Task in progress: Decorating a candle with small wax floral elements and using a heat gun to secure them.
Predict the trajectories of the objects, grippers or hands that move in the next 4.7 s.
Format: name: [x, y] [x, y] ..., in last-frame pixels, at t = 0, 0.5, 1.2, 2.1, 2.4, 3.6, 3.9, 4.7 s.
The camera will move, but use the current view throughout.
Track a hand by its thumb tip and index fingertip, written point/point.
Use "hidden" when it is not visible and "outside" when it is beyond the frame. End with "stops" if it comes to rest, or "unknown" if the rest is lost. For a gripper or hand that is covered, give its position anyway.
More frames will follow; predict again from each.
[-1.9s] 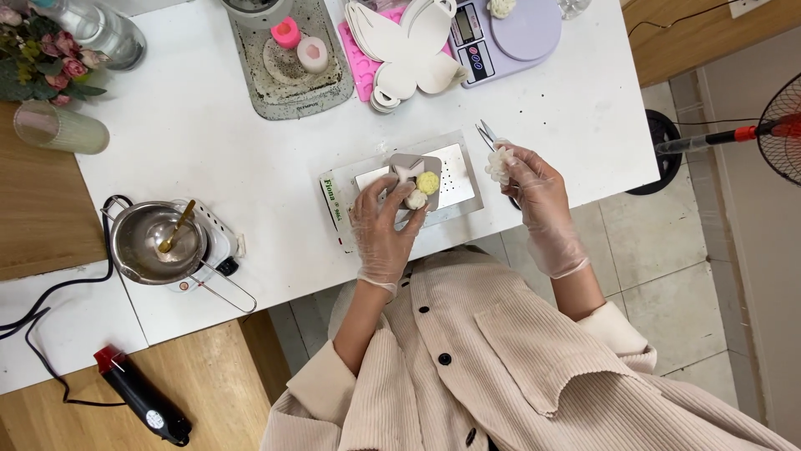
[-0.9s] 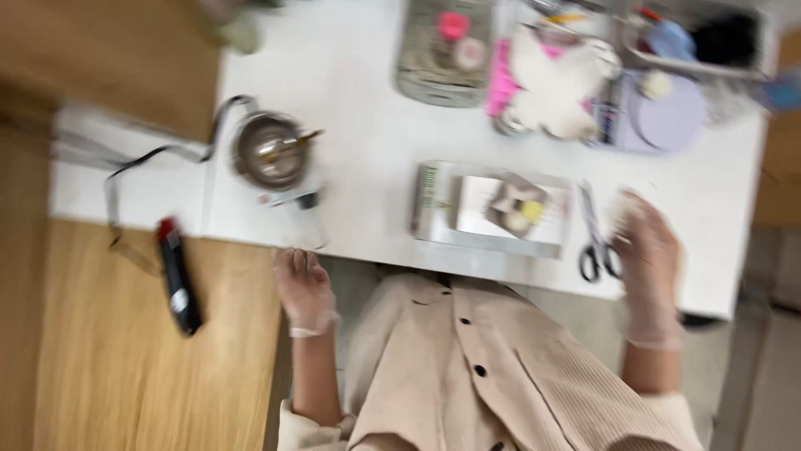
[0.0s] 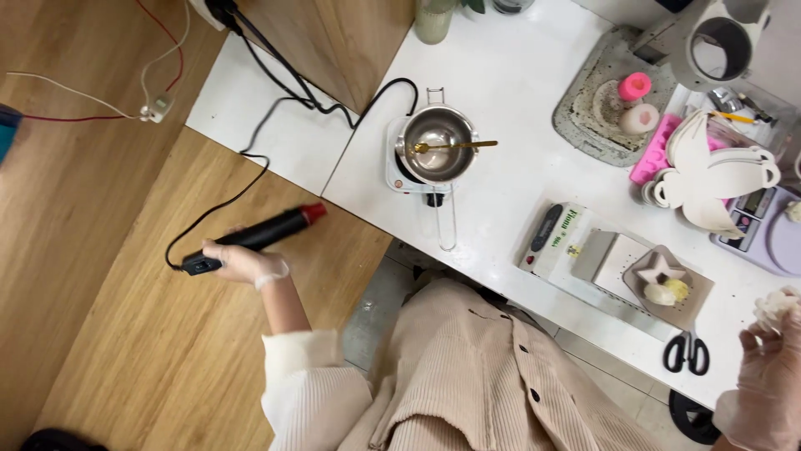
black heat gun with red nozzle: [254, 238] [362, 180] [697, 163] [714, 188] [746, 209] [753, 217] [757, 218] [761, 221]
large white wax flower: [776, 307] [786, 308] [766, 300] [771, 296] [791, 303] outside stops
left hand: [202, 248]/[207, 249] [219, 242]/[275, 181] [679, 121]/[664, 105] [704, 156]/[672, 134] [732, 191]/[691, 160] [743, 201]/[689, 169] [747, 203]/[692, 168] [750, 205]/[699, 170]
right hand: [784, 316]/[774, 303] outside [790, 305]/[778, 294] [793, 295]/[773, 274] [796, 310]/[789, 283] outside [796, 306]/outside [793, 310]/outside

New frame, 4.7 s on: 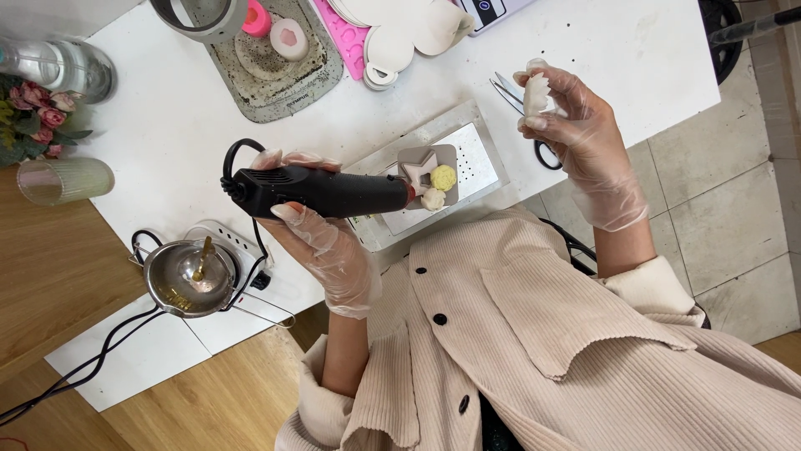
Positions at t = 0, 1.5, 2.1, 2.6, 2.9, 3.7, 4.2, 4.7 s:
black heat gun with red nozzle: [324, 193] [326, 189] [320, 174] [320, 169] [318, 169] [309, 200] [328, 190] [330, 189]
large white wax flower: [536, 96] [538, 96] [539, 96] [526, 107] [509, 117] [483, 126] [477, 121] [480, 119]
left hand: [278, 217]/[273, 160] [282, 208]/[279, 155] [276, 190]/[274, 141] [274, 183]/[271, 136] [272, 182]/[271, 135] [263, 216]/[257, 164] [286, 202]/[275, 154] [294, 204]/[281, 153]
right hand: [527, 120]/[530, 72] [522, 121]/[531, 74] [524, 121]/[534, 76] [517, 131]/[528, 84] [500, 145]/[510, 99] [488, 136]/[478, 101] [482, 135]/[476, 100] [489, 133]/[480, 98]

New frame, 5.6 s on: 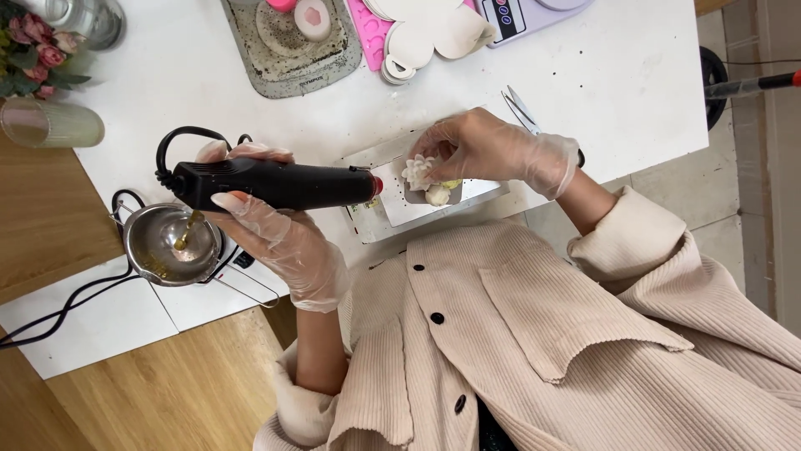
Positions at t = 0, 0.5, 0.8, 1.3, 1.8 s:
black heat gun with red nozzle: [278, 185] [267, 188] [265, 192] [257, 203] [252, 216]
left hand: [223, 204]/[227, 154] [206, 207]/[212, 158] [199, 195]/[198, 157] [188, 216]/[200, 170] [185, 230]/[192, 183]
right hand: [431, 182]/[415, 156] [434, 184]/[415, 157] [433, 183]/[414, 151] [432, 178]/[416, 139] [431, 168]/[417, 129]

